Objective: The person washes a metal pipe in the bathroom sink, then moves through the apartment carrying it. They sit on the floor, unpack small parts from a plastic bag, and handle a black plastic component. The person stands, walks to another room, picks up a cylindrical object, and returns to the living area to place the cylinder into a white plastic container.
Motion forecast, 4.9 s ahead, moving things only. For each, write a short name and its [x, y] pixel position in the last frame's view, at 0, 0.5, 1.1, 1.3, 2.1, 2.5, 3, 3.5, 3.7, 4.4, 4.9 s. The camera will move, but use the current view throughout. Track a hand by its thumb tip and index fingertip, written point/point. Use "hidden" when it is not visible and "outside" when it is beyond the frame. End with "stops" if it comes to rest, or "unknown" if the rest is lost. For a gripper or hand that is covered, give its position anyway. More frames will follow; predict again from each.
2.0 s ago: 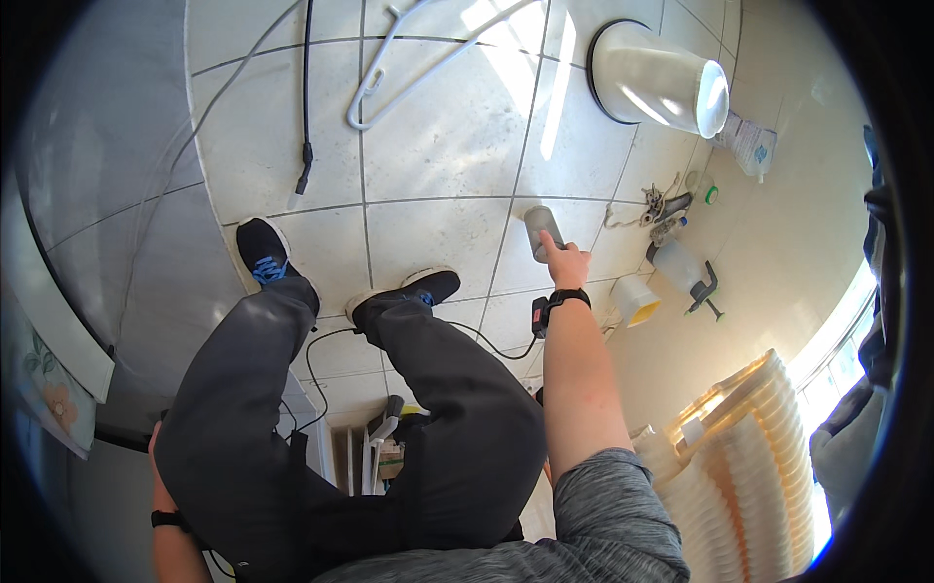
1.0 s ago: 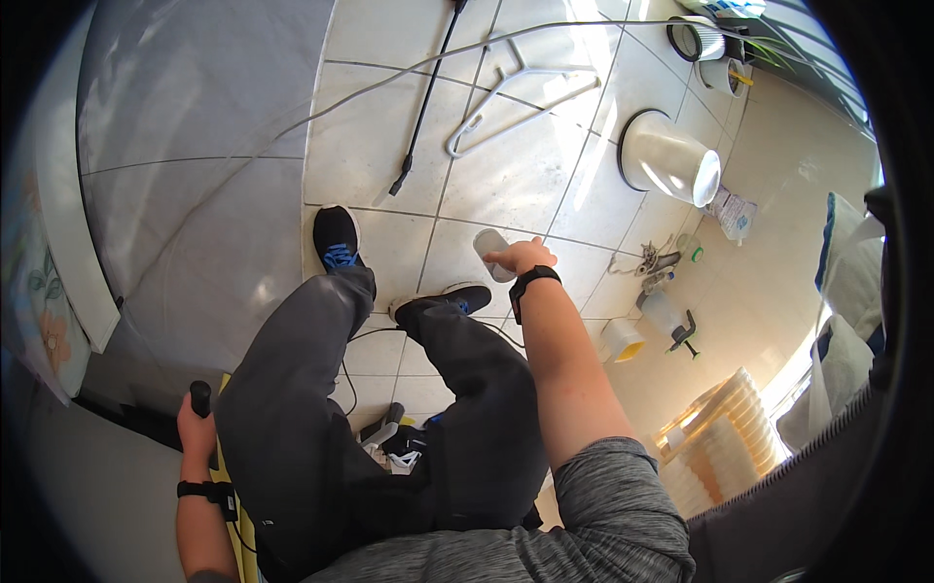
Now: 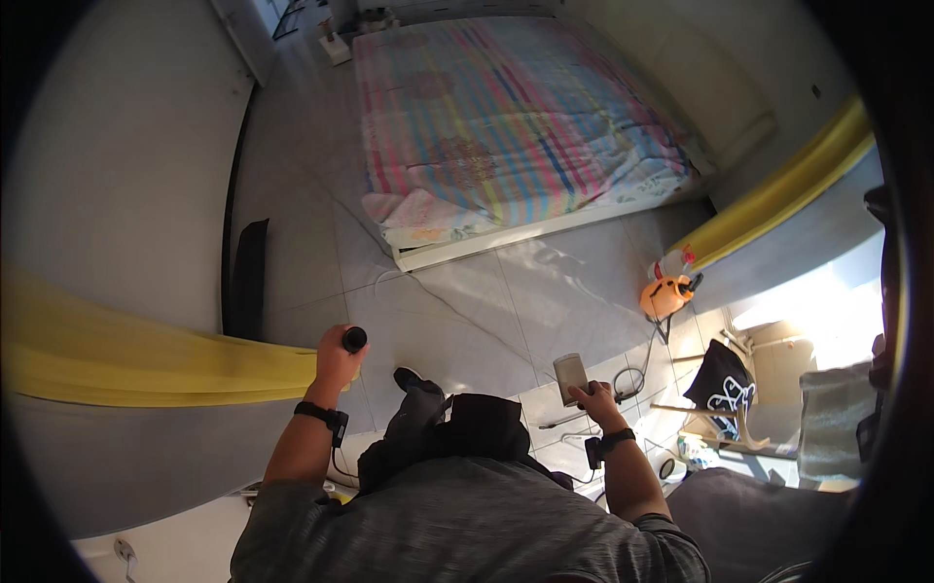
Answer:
translucent gray dust cup: [571, 377] [332, 158] [209, 101] [200, 89] [242, 28] [237, 16] outside outside outside outside outside
black cylindrical filter insert: hidden hidden [211, 95] [204, 88] [267, 23] [284, 10] outside outside outside outside outside
black flat nozzle tube: [353, 340] [227, 223] [183, 123] [186, 105] [230, 32] [224, 21] [247, 3] outside outside outside outside
left hand: [367, 346]/[357, 335] [239, 221]/[229, 215] [201, 118]/[184, 110] [204, 98]/[187, 93] [239, 32]/[234, 29] [233, 19]/[228, 20] [253, 1]/[249, 1] outside outside outside outside
right hand: [571, 393]/[582, 395] [341, 163]/[348, 168] [215, 113]/[212, 96] [207, 103]/[207, 85] [265, 25]/[267, 22] [286, 7]/[287, 7] outside outside outside outside outside

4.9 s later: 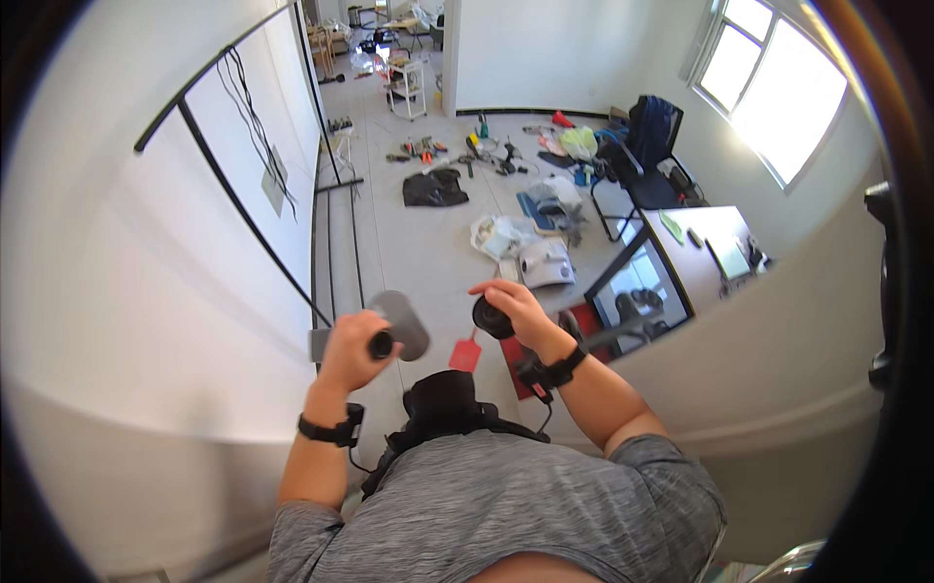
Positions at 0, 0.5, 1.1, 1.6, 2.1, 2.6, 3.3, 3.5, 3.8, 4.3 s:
translucent gray dust cup: [401, 324] [443, 173] [469, 150] [445, 136] [427, 89] [391, 41] [358, 24] [353, 27] [360, 24] [368, 20]
black cylindrical filter insert: [493, 316] [457, 183] [476, 154] [451, 136] [433, 87] [398, 34] [362, 22] [357, 25] [362, 22] [368, 18]
black flat nozzle tube: [371, 345] [390, 178] [342, 207] [336, 162] [332, 129] [334, 110] [319, 74] [316, 70] [316, 61] [320, 48]
left hand: [396, 351]/[388, 335] [430, 183]/[436, 172] [351, 193]/[348, 192] [338, 194]/[340, 198] [339, 115]/[337, 122] [341, 97]/[338, 103] [326, 63]/[324, 67] [324, 59]/[319, 63] [322, 50]/[317, 53] [325, 37]/[321, 39]
right hand: [486, 304]/[470, 292] [451, 188]/[451, 180] [467, 146]/[469, 152] [442, 130]/[446, 139] [425, 84]/[430, 90] [395, 33]/[393, 37] [362, 19]/[360, 22] [357, 23]/[354, 25] [363, 20]/[360, 22] [370, 15]/[368, 18]

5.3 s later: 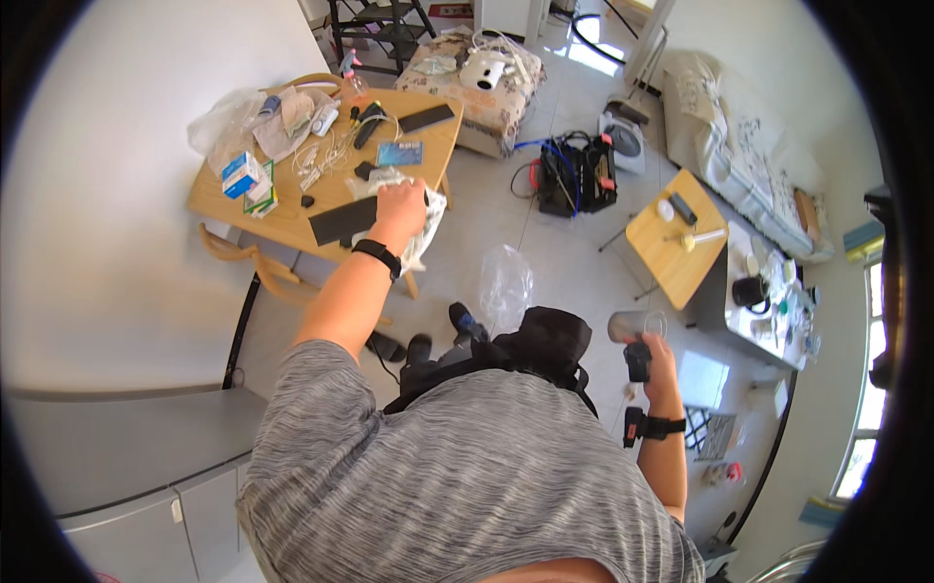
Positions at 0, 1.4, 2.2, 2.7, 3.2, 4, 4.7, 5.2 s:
translucent gray dust cup: [638, 325] [583, 42] [523, 62] [508, 80] [513, 67] outside outside outside
black cylindrical filter insert: [638, 361] [616, 48] [617, 65] [619, 98] [616, 92] [619, 56] [627, 26] [612, 11]
black flat nozzle tube: [353, 219] [424, 114] [424, 114] hidden hidden hidden hidden hidden
white handheld vacuum body: [486, 69] [486, 69] [486, 69] [482, 63] [493, 58] [542, 20] [558, 11] [566, 16]
left hand: [415, 202]/[417, 193] [590, 58]/[572, 41] [525, 68]/[512, 60] [493, 81]/[494, 77] [503, 68]/[504, 68] outside outside/[546, 1] outside
right hand: [647, 334]/[638, 334] [610, 35]/[599, 41] [616, 53]/[610, 62] [619, 90]/[614, 99] [617, 87]/[613, 94] [629, 56]/[623, 56] [641, 21]/[628, 26] [623, 11]/[616, 13]

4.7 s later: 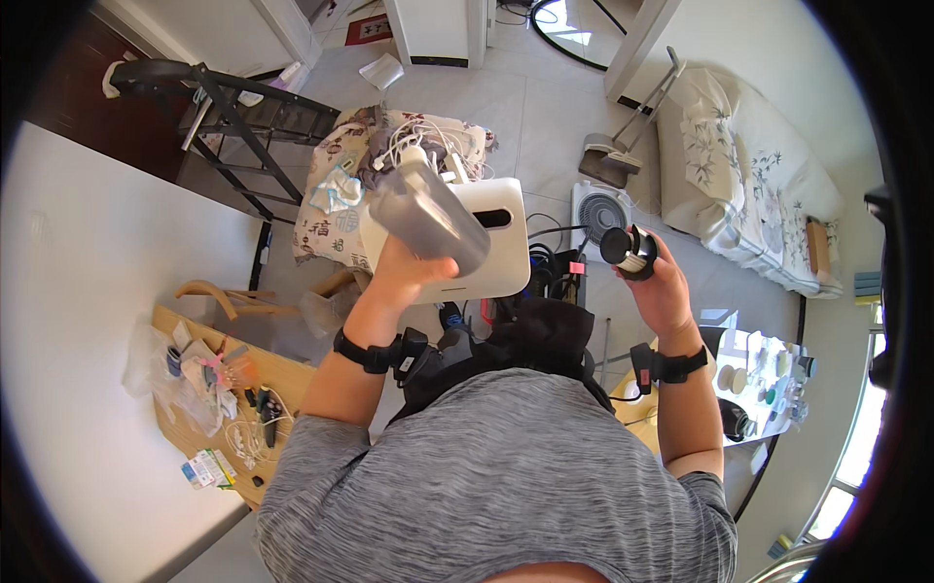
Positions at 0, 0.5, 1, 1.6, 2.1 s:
translucent gray dust cup: [429, 219] [426, 157] [497, 206] [402, 178] [403, 177]
black cylindrical filter insert: [629, 251] [599, 236] [609, 216] [626, 217] [607, 213]
white handheld vacuum body: [467, 242] [492, 213] [514, 246] [510, 215] [506, 226]
left hand: [444, 258]/[442, 205] [389, 160]/[434, 149] [506, 247]/[507, 198] [360, 216]/[429, 171] [332, 236]/[427, 181]
right hand: [665, 260]/[632, 228] [627, 263]/[611, 216] [642, 218]/[606, 170] [639, 228]/[646, 192] [608, 248]/[632, 210]

